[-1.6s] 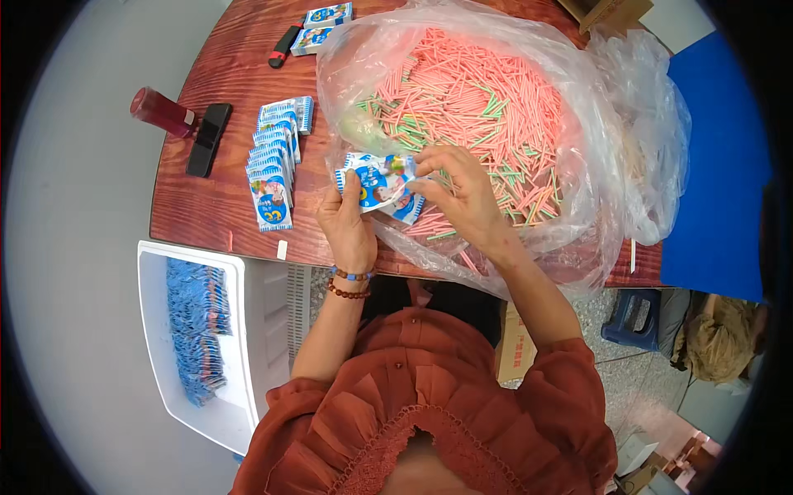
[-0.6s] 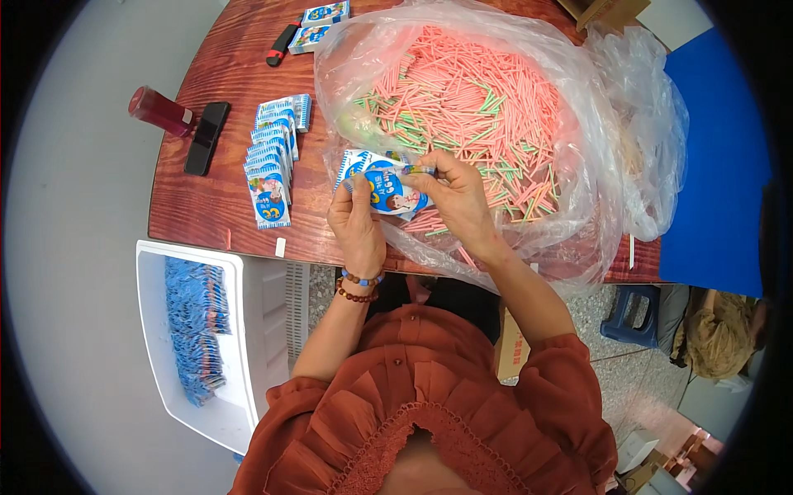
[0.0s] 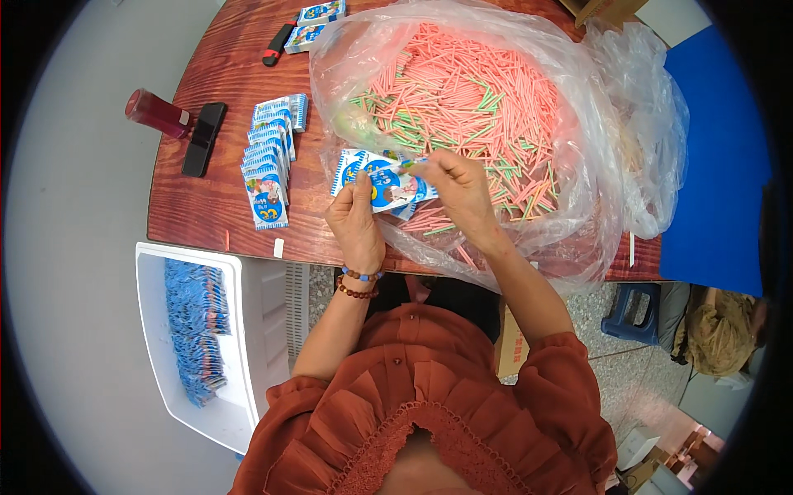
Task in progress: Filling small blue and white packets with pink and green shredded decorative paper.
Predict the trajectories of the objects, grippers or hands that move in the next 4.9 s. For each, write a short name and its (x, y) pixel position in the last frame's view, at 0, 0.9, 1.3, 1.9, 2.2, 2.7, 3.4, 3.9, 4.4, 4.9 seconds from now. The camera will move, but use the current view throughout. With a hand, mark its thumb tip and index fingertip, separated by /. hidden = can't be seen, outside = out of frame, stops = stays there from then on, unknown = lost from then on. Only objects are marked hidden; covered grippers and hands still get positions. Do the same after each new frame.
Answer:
blue and white packet: (390, 187) (387, 180) (390, 186) (389, 195) (393, 196) (376, 193) (375, 191) (374, 188) (398, 153) (395, 163)
bunch of pink and green paper sticks: hidden hidden hidden hidden hidden hidden (470, 86) (472, 78) (483, 107) (452, 138)
left hand: (359, 176)/(372, 183) (353, 172)/(371, 175) (356, 172)/(367, 165) (349, 183)/(369, 184) (353, 180)/(377, 188) (339, 177)/(365, 187) (340, 177)/(367, 184) (345, 176)/(370, 177) (358, 149)/(384, 158) (359, 154)/(384, 173)
right hand: (414, 176)/(415, 179) (418, 202)/(420, 182) (416, 219)/(405, 198) (415, 217)/(403, 198) (422, 212)/(405, 202) (460, 95)/(458, 88) (460, 85)/(478, 88) (466, 73)/(473, 84) (502, 92)/(477, 80) (463, 133)/(443, 112)

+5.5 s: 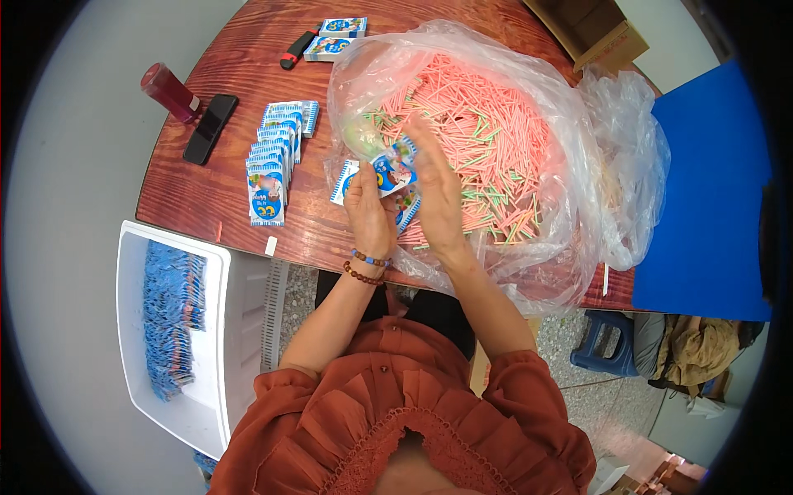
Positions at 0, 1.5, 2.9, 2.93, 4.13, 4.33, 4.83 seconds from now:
blue and white packet: (389, 170) (379, 176) (349, 165) (342, 166) (266, 204) stops
blue and white packet: hidden (396, 203) (396, 203) (396, 203) (396, 203) (390, 197) (382, 190)
left hand: (360, 163)/(382, 164) (351, 173)/(371, 171) (334, 175)/(341, 161) (327, 177)/(334, 164) (294, 213)/(241, 199) (283, 211)/(237, 200) (371, 187)/(356, 168)
right hand: (432, 151)/(420, 119) (478, 158)/(482, 160) (363, 166)/(356, 156) (357, 165)/(349, 154) (340, 164)/(347, 154) (412, 202)/(426, 190) (410, 185)/(413, 181)

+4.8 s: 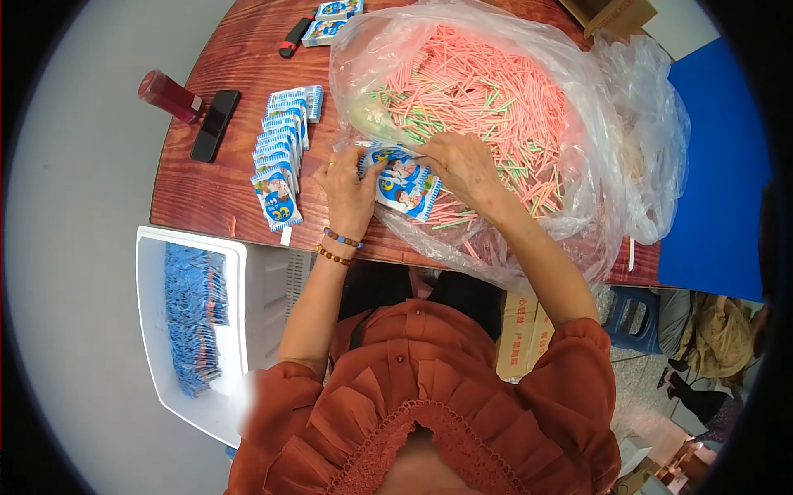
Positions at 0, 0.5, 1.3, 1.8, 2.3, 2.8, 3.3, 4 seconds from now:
blue and white packet: (396, 170) (384, 160) (391, 167) (413, 193) (412, 184) (404, 191) (398, 185) (402, 174)
left hand: (384, 167)/(367, 148) (380, 153)/(376, 146) (393, 161)/(389, 150) (390, 176)/(395, 173) (381, 165)/(395, 168) (376, 170)/(392, 177) (368, 168)/(385, 169) (372, 163)/(388, 157)
right hand: (425, 162)/(428, 157) (423, 145)/(417, 133) (432, 158)/(429, 155) (437, 179)/(433, 184) (432, 208)/(427, 189) (477, 99)/(480, 99) (478, 98)/(473, 91) (490, 80)/(483, 85)

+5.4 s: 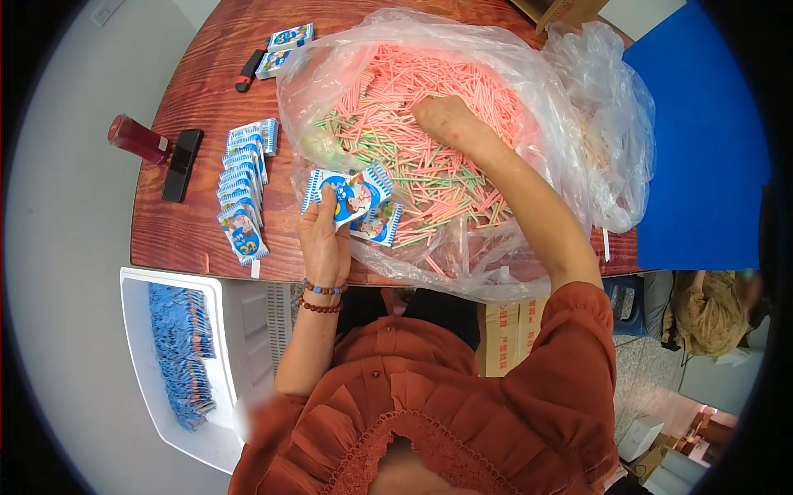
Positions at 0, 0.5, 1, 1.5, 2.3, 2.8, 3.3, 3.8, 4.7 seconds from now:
blue and white packet: (356, 194) (366, 178) (372, 181) (372, 178) (324, 166) (241, 241) hidden hidden hidden
stack of blue and white packets: (242, 184) (242, 184) (242, 184) (242, 184) (242, 184) (242, 184) (246, 187) (241, 205) (237, 232)
bunch of pink and green paper sticks: (419, 110) (448, 99) (426, 143) (392, 157) hidden hidden hidden hidden hidden
left hand: (324, 190)/(342, 184) (332, 175)/(350, 175) (332, 177)/(350, 176) (335, 173)/(352, 169) (297, 173)/(320, 152) (214, 261)/(210, 246) (279, 214)/(214, 210) (276, 223)/(212, 218) (266, 234)/(218, 234)
right hand: (425, 114)/(424, 116) (445, 91)/(432, 94) (433, 127)/(400, 128) (399, 155)/(377, 124) (350, 165)/(355, 127) (249, 220)/(253, 224) (243, 134)/(254, 119) (234, 178)/(240, 175) (239, 250)/(227, 222)

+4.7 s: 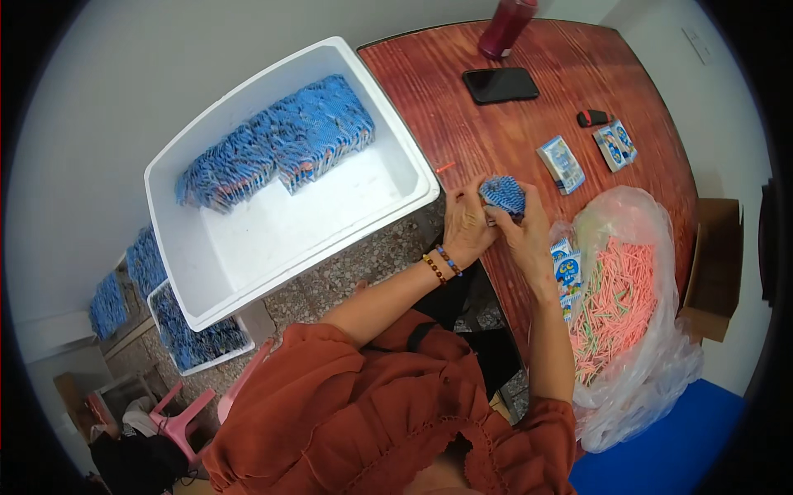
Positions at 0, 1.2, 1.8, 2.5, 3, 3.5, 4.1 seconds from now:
stack of blue and white packets: (502, 197) (273, 183) (270, 192) (269, 196) (270, 192) (241, 194) (227, 176)
left hand: (502, 220)/(486, 172) (285, 198)/(266, 173) (284, 203)/(258, 174) (278, 209)/(263, 198) (278, 213)/(261, 199) (252, 199)/(245, 192) (230, 196)/(221, 187)
right hand: (492, 209)/(509, 184) (289, 182)/(285, 172) (287, 201)/(274, 191) (286, 214)/(275, 206) (304, 203)/(301, 203) (385, 235)/(379, 218) (564, 293)/(567, 289)

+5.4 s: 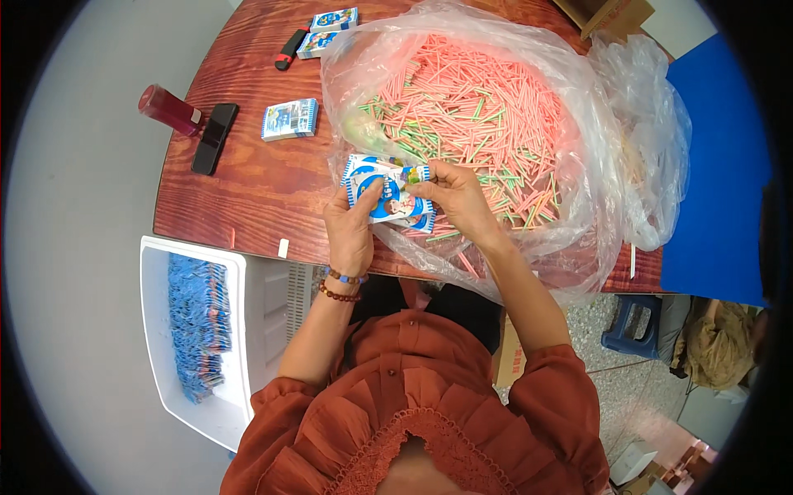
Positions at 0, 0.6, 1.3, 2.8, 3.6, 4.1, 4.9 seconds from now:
blue and white packet: (389, 196) (391, 190) (389, 198) (379, 203) (383, 200) (417, 155) (436, 157)
bunch of pink and green paper sticks: hidden hidden hidden hidden (488, 81) (504, 96) (503, 124)
left hand: (376, 182)/(379, 175) (365, 178)/(378, 177) (366, 183)/(382, 182) (348, 191)/(363, 184) (354, 187)/(368, 179) (389, 144)/(407, 147) (404, 143)/(423, 148)
right hand: (411, 188)/(417, 192) (424, 196)/(425, 180) (403, 231)/(387, 209) (473, 110)/(472, 102) (477, 80)/(475, 81) (501, 86)/(488, 91) (491, 117)/(470, 115)

